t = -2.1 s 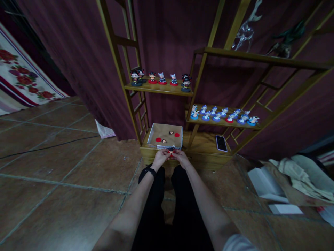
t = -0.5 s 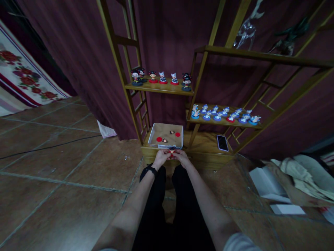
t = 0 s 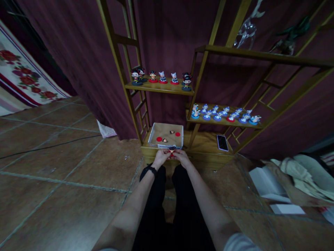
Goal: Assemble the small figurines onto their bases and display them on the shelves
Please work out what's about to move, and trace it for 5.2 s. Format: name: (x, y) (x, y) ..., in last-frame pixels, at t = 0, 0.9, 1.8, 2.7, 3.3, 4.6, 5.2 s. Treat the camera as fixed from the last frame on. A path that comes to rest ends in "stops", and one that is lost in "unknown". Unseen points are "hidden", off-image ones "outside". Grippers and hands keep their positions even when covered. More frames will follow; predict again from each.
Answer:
small dark-haired figurine: (172, 149) (173, 149) (172, 149) (175, 152) (175, 154) stops

